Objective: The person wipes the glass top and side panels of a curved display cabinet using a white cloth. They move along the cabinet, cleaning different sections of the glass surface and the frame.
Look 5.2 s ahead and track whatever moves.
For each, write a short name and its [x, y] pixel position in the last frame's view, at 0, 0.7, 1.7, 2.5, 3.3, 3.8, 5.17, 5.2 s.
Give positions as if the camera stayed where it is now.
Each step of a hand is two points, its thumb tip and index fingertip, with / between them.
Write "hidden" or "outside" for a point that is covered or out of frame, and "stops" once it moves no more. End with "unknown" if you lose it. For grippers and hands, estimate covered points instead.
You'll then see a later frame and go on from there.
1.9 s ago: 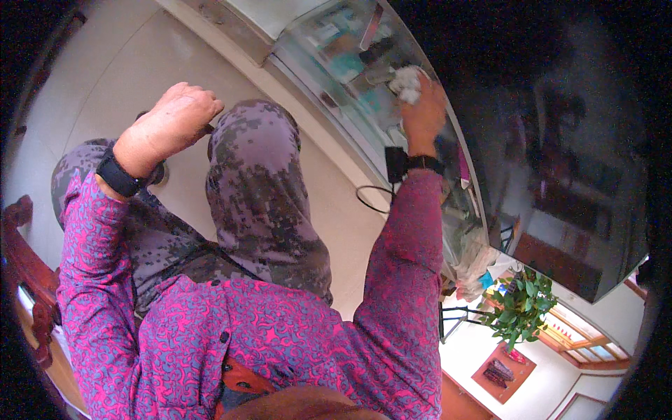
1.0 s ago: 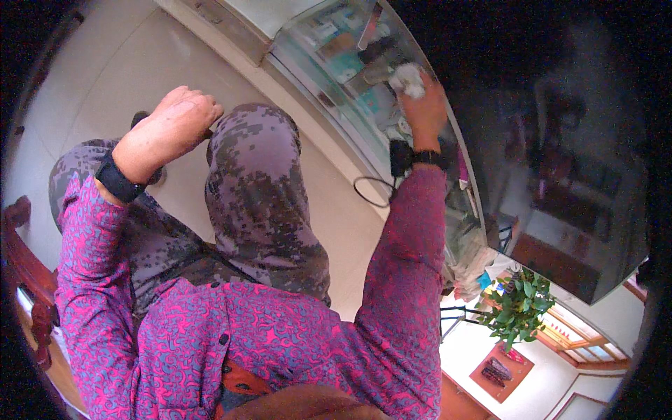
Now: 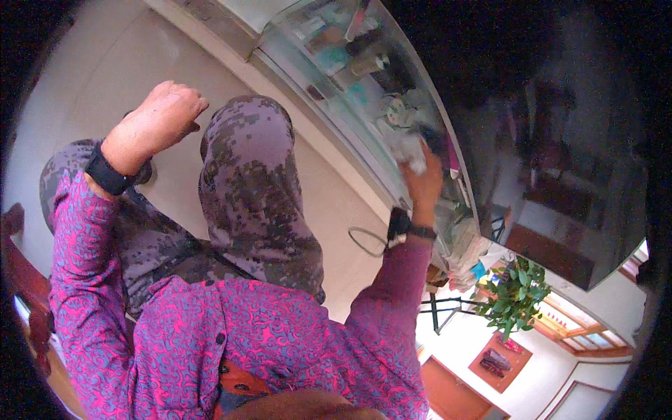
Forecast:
white cloth: [411, 153] [375, 65] [408, 96] [383, 59] [355, 104] [395, 80] [372, 12] [367, 2]
left hand: [193, 127]/[195, 112] [191, 125]/[195, 107] [188, 134]/[192, 116] [183, 133]/[190, 115] [184, 129]/[186, 113] [186, 134]/[185, 122] stops
right hand: [402, 164]/[421, 144] [371, 81]/[388, 56] [406, 110]/[418, 87] [373, 74]/[398, 55] [353, 131]/[365, 99] [387, 92]/[407, 71] [377, 28]/outside [370, 17]/outside

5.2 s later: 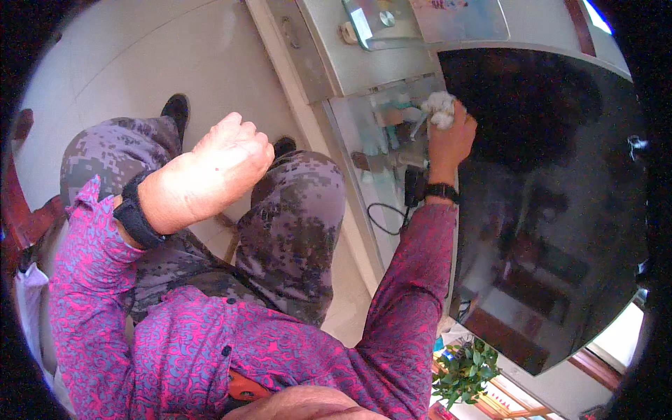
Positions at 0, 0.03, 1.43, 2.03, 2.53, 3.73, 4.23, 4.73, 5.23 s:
white cloth: [439, 109] [439, 99] [411, 29] [368, 14] [367, 11] [415, 57] [548, 183] [579, 250] [386, 155]
small wooden stool: [228, 233] [228, 233] [228, 233] [228, 233] [228, 233] [228, 233] [228, 233] [228, 233] [243, 239]
left hand: [242, 167]/[251, 160] [242, 167]/[251, 160] [253, 171]/[252, 165] [258, 167]/[256, 162] [266, 167]/[262, 163] [260, 166]/[256, 161] [252, 153]/[252, 148] [240, 128]/[242, 112] [218, 264]/[219, 263]
right hand: [436, 125]/[454, 102] [435, 113]/[453, 90] [398, 39]/[419, 26] [370, 28]/[382, 2] [371, 20]/outside [402, 62]/[430, 50] [557, 201]/[563, 189] [573, 289]/[584, 261] [379, 177]/[401, 147]

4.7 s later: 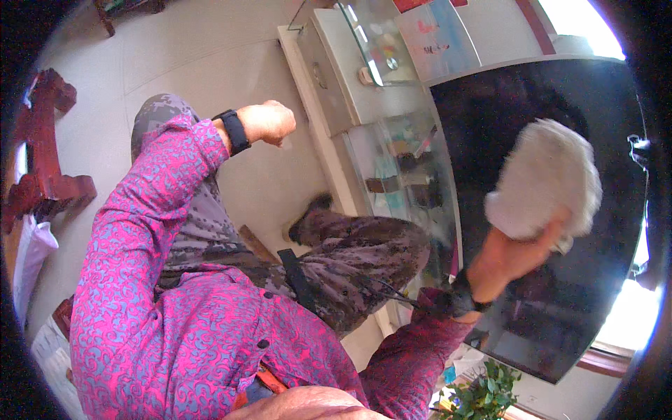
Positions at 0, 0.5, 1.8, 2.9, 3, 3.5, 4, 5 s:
white cloth: [544, 181] [387, 159] [367, 186] [350, 112] [356, 125] [360, 125] [332, 99] [342, 70]
small wooden stool: [257, 246] [269, 247] hidden [260, 228] stops
left hand: [274, 145]/[276, 133] [243, 270]/[242, 272] [319, 204]/[355, 158] [348, 125]/[355, 104] [352, 134]/[364, 116] [349, 133]/[365, 112] [320, 100]/[341, 87] [330, 78]/[353, 63]
right hand: [548, 206]/[558, 194] [382, 175]/[398, 152] [364, 188]/[380, 181] [369, 189]/[368, 175] [367, 194]/[370, 177] [374, 199]/[375, 181] [374, 202]/[377, 184] [366, 190]/[368, 172]

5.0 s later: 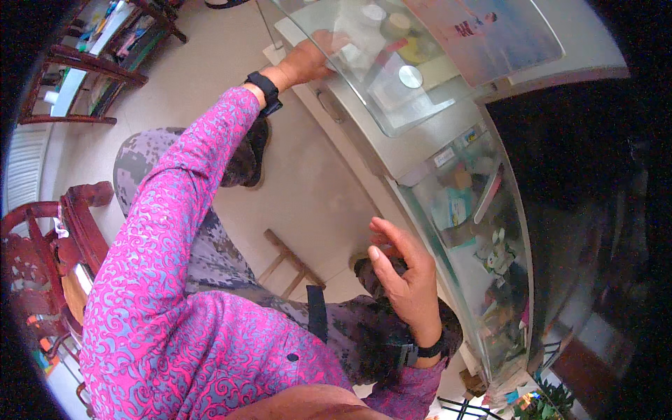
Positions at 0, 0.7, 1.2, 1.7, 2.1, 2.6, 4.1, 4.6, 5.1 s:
white cloth: [344, 52] [297, 12] [296, 28] [305, 68] [282, 19] [302, 49] [361, 160] [348, 102] [323, 117]
left hand: [334, 67]/[353, 39] [294, 26]/[295, 4] [293, 35]/[299, 16] [304, 75]/[307, 53] [282, 25]/[281, 9] [301, 58]/[301, 38] [353, 171]/[369, 154] [331, 109]/[350, 86] [332, 118]/[329, 110]
right hand: [371, 252]/[378, 220] [376, 249]/[384, 219] [376, 248]/[382, 219] [370, 238]/[376, 211] [366, 242]/[374, 216] [358, 247]/[367, 218] [378, 259]/[388, 232] stops

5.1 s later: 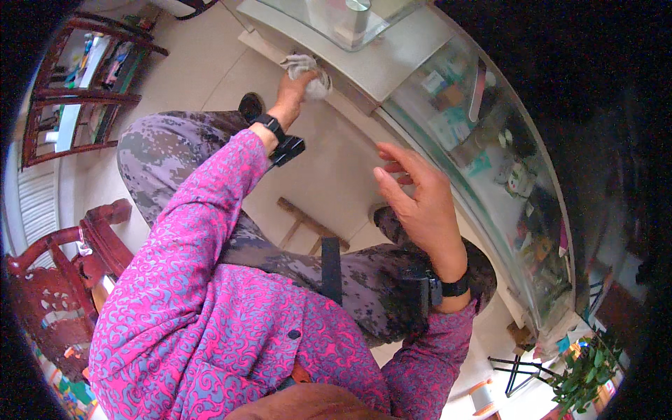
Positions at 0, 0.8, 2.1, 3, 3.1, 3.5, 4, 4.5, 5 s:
white cloth: [307, 75] [275, 53] [292, 56] [250, 35] [252, 40] [277, 59] [259, 49] [258, 44] [319, 77]
left hand: [315, 72]/[311, 68] [276, 42]/[274, 41] [292, 45]/[289, 44] [236, 24]/[239, 23] [251, 34]/[251, 32] [274, 49]/[272, 47] [261, 42]/[261, 40] [258, 39]/[258, 35] [306, 101]/[328, 81]
right hand: [379, 172]/[382, 144] [379, 174]/[389, 144] [370, 157]/[375, 134] [374, 169]/[378, 148] [375, 169]/[379, 150] [375, 170]/[378, 151] [375, 171]/[378, 154] [375, 162]/[381, 145] [372, 126]/[399, 103]

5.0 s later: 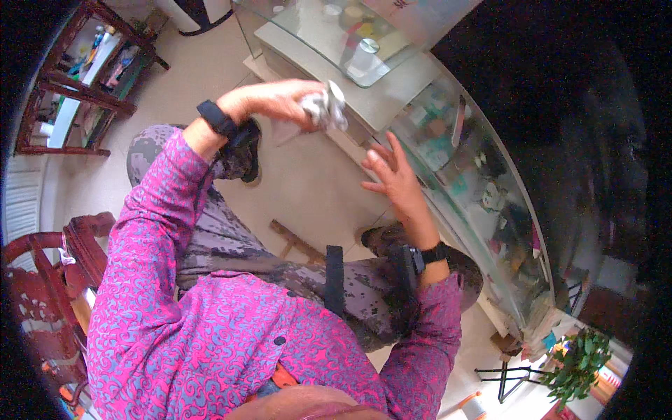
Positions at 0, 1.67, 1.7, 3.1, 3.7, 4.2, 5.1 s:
white cloth: [323, 108] [327, 112] [322, 103] outside [308, 28] [378, 138] [355, 157]
left hand: [312, 129]/[330, 112] [286, 156]/[284, 150] [279, 159]/[278, 154] [277, 212]/[288, 186] [284, 194]/[297, 181] [284, 130]/[288, 117] [231, 10]/[237, 6]
right hand: [370, 153]/[389, 134] [310, 123]/[337, 97] [303, 120]/[333, 86] [266, 4]/outside [306, 40]/[311, 9] [373, 155]/[380, 109] [346, 175]/[361, 126]

